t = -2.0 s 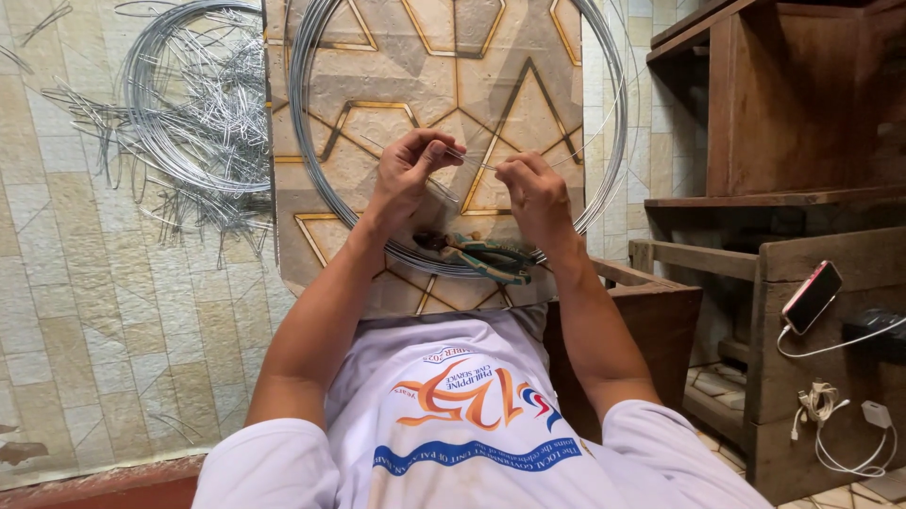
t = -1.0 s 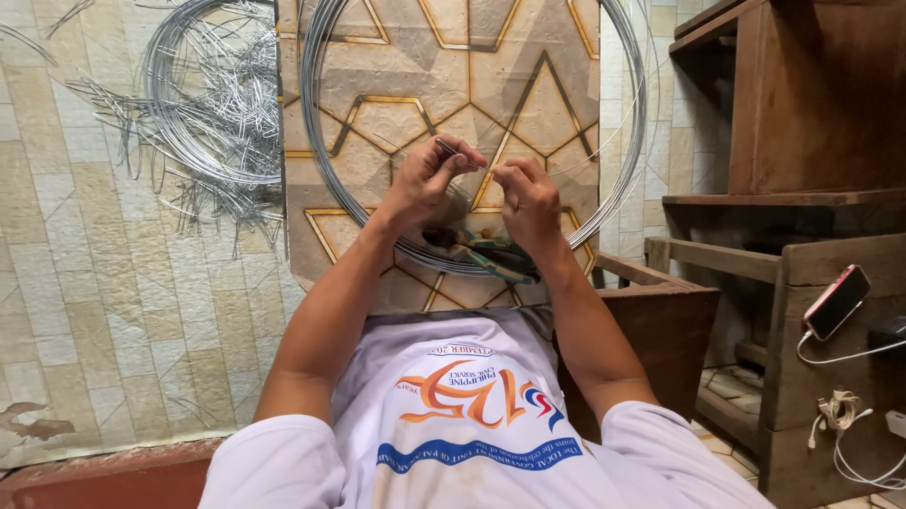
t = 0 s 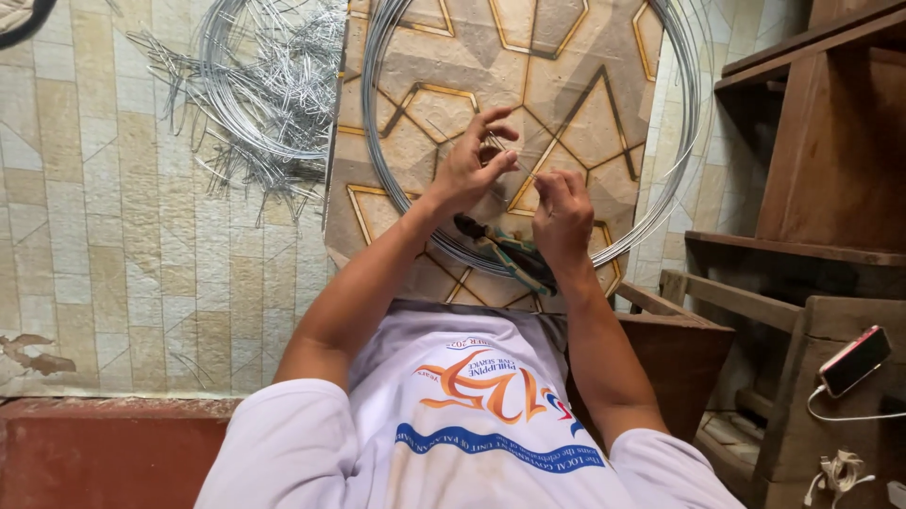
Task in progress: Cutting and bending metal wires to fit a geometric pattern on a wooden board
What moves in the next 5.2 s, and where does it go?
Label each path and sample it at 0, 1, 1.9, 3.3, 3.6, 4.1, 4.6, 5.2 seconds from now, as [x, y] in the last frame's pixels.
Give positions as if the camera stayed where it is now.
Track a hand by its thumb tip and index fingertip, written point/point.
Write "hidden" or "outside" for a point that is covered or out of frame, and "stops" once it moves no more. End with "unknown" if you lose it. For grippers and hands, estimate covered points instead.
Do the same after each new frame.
green-handled wire cutters: [503, 250] [503, 250] [503, 250] [466, 219] [462, 217] [499, 182] [547, 161] [547, 161]
large coil of silver wire: [531, 106] [518, 110] [520, 102] [522, 122] [519, 124] [517, 123] [525, 118] [518, 114]
left hand: [513, 154]/[508, 110] [509, 181]/[503, 180] [493, 174]/[495, 174] [470, 163]/[474, 162] [467, 159]/[471, 156] [467, 164]/[470, 162] [471, 163]/[474, 162] [478, 168]/[480, 168]
right hand: [540, 181]/[536, 182] [689, 123]/[685, 137] [677, 161]/[681, 165] [413, 291]/[421, 242] [400, 281]/[421, 233] [497, 238]/[493, 216] [673, 142]/[715, 134] [670, 175]/[663, 177]

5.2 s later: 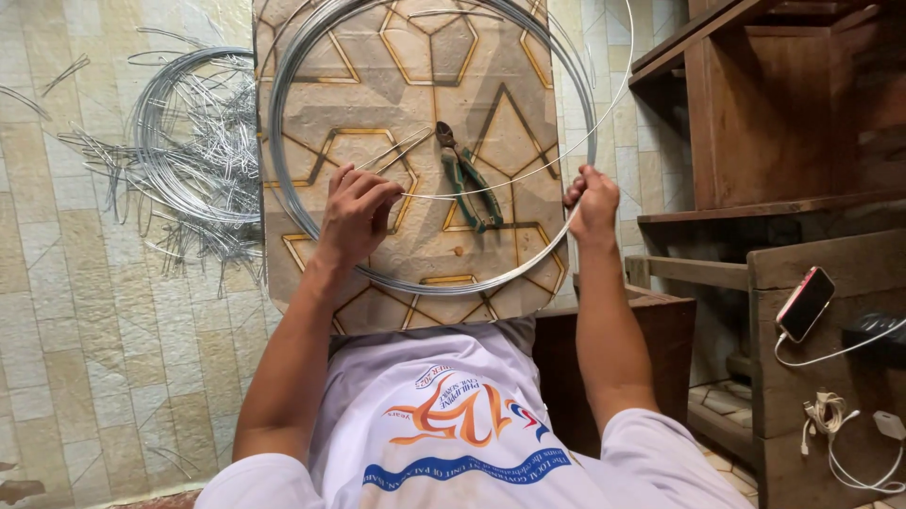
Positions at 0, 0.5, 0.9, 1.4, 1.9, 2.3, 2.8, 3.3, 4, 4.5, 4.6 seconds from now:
green-handled wire cutters: [464, 175] [464, 175] [464, 175] [464, 175] [464, 175] [464, 175] [454, 172] [492, 254] [484, 237] stops
large coil of silver wire: [432, 139] [429, 131] [432, 130] [436, 134] [449, 96] [442, 99] [436, 104] [433, 109] stops
left hand: [400, 194]/[401, 194] [395, 192]/[398, 192] [399, 193]/[399, 194] [400, 194]/[402, 193] [409, 197]/[409, 196] [408, 201]/[409, 198] [402, 198]/[406, 194] [403, 195]/[408, 191] [436, 196]/[439, 193] [440, 199]/[441, 202] [440, 198]/[441, 201]
right hand: [588, 167]/[583, 170] [571, 203]/[572, 211] [597, 131]/[590, 143] [593, 168]/[586, 167] [588, 178]/[579, 183] [590, 175]/[618, 172] [455, 210]/[469, 190] [511, 272]/[507, 283] [495, 260]/[491, 268] stops

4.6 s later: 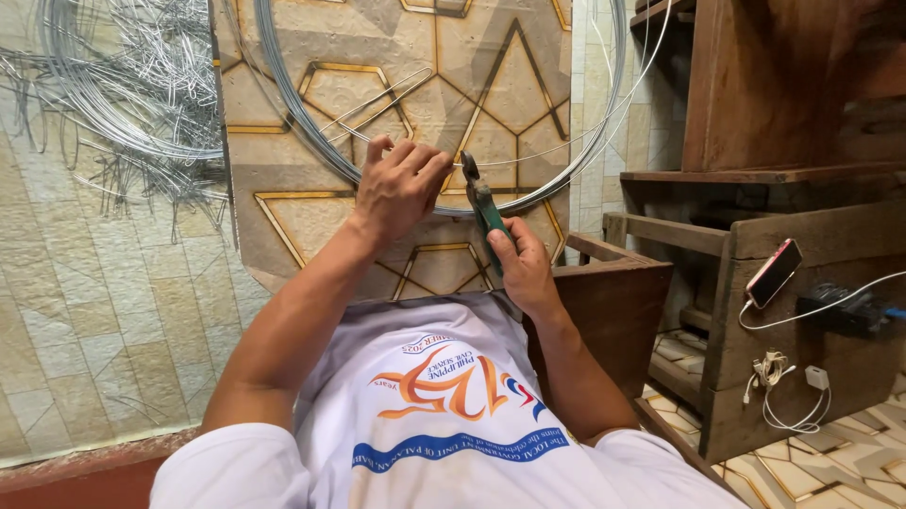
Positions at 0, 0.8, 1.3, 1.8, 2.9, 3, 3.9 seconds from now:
large coil of silver wire: [439, 54] [439, 52] [442, 51] [441, 51] [445, 42] [444, 38] [469, 27]
left hand: [444, 159]/[446, 163] [445, 161]/[444, 165] [445, 162]/[446, 165] [448, 162]/[447, 165] [450, 161]/[451, 165] [449, 162]/[452, 162] [439, 175]/[480, 172]
right hand: [494, 231]/[490, 239] [494, 230]/[495, 224] [466, 246]/[481, 221] [475, 250]/[475, 223] [466, 248]/[480, 223] [464, 250]/[480, 227] [465, 236]/[479, 234]

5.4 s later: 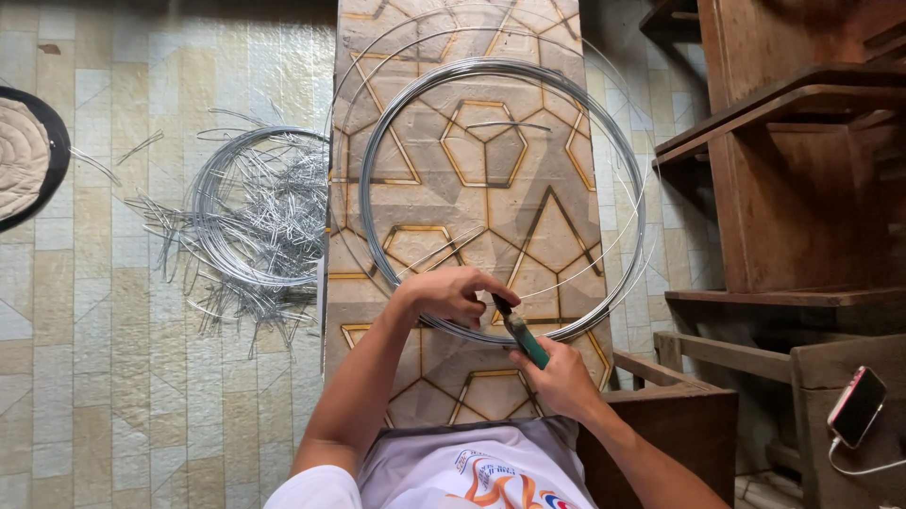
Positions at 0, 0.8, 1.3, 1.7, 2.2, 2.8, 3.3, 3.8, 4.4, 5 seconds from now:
green-handled wire cutters: [520, 332] [519, 335] [535, 340] [586, 299] [605, 240] [625, 240] [532, 219] [527, 228] stops
large coil of silver wire: [501, 199] [493, 213] [493, 218] [495, 220] [495, 216] [493, 216] [499, 214] [502, 214] [512, 212] [511, 216]
pair of short cut wire pieces: [442, 252] [442, 252] [442, 252] [442, 252] [442, 252] [442, 252] [442, 252] [442, 252] [442, 252] [474, 244]
left hand: [474, 310]/[517, 308] [479, 308]/[519, 304] [481, 301]/[514, 299] [480, 307]/[511, 307] [475, 310]/[505, 308] [475, 311]/[504, 309] [474, 311]/[500, 310] [483, 312]/[504, 293] [519, 205]/[544, 147] [473, 238]/[482, 235]
right hand: [512, 355]/[529, 368] [510, 356]/[526, 363] [538, 374]/[535, 371] [564, 335]/[571, 329] [594, 268]/[604, 275] [613, 269]/[620, 283] [527, 257]/[537, 244] [510, 311]/[512, 309] stops

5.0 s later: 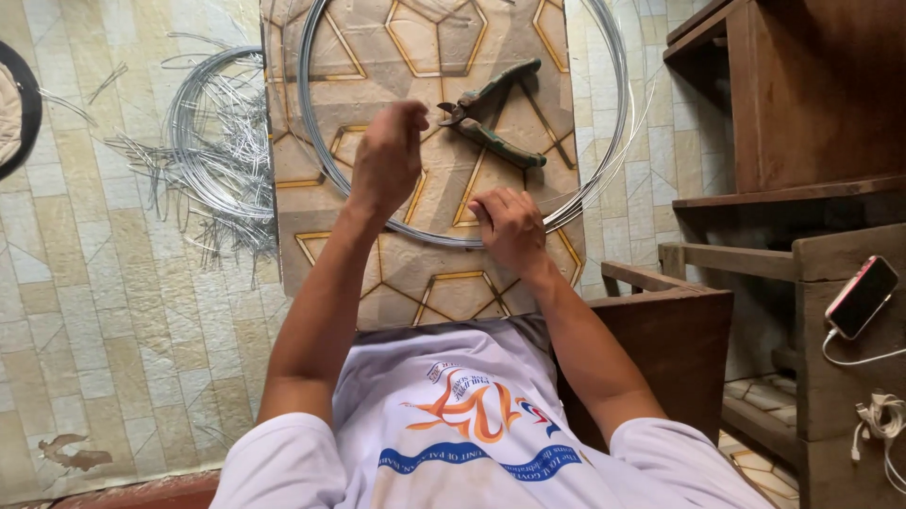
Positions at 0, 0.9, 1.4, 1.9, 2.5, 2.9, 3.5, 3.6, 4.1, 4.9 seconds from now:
large coil of silver wire: [462, 93] [454, 89] [432, 103] [427, 113] [419, 116] [417, 116] [419, 122] stops
pair of short cut wire pieces: [422, 130] outside outside outside outside outside hidden hidden hidden hidden
left hand: [416, 121]/[425, 115] [423, 243]/[427, 243] [323, 220]/[338, 222] [314, 146]/[339, 140] [394, 151]/[393, 135] [387, 147]/[393, 131] [385, 147]/[396, 137] [385, 149]/[397, 140] [386, 150]/[398, 144] [378, 144]/[388, 145]
right hand: [468, 205]/[473, 204] [507, 225]/[518, 230] [416, 257]/[430, 263] [397, 240]/[391, 228] [448, 192]/[438, 181] [441, 186]/[428, 173] [438, 184]/[431, 178] [439, 185]/[431, 179] [438, 185]/[432, 177] [443, 193]/[443, 182]

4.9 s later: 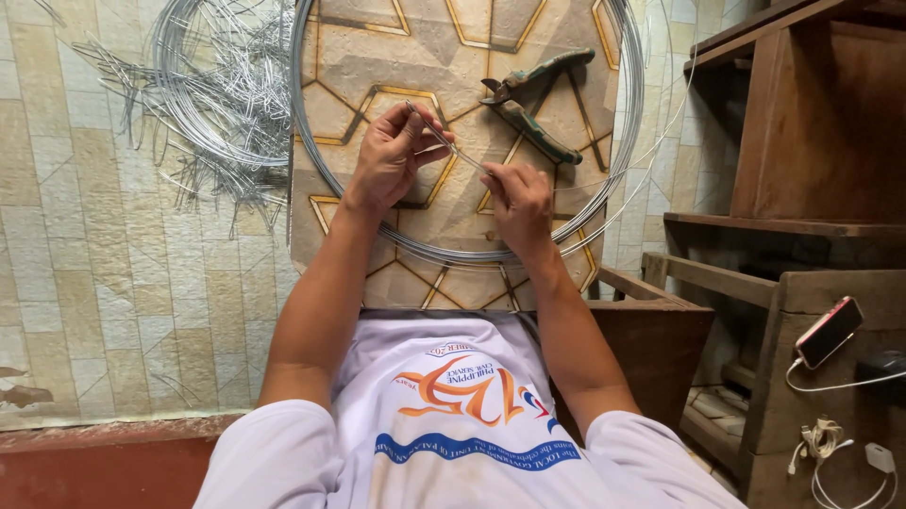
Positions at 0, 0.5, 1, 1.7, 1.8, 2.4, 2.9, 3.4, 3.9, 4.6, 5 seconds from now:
left hand: [420, 113]/[429, 116] [436, 127]/[445, 122] [468, 160]/[466, 147] [461, 148]/[460, 141] [461, 148]/[460, 142] [479, 174]/[476, 160] stops
right hand: [480, 178]/[482, 165] [487, 177]/[485, 174] [486, 178]/[484, 176] [483, 173]/[482, 168] [484, 174]/[481, 168] [480, 179]/[477, 175] [485, 178]/[476, 174] [486, 179]/[480, 180] [490, 187]/[485, 179] [498, 182]/[491, 179] [497, 181]/[492, 179]

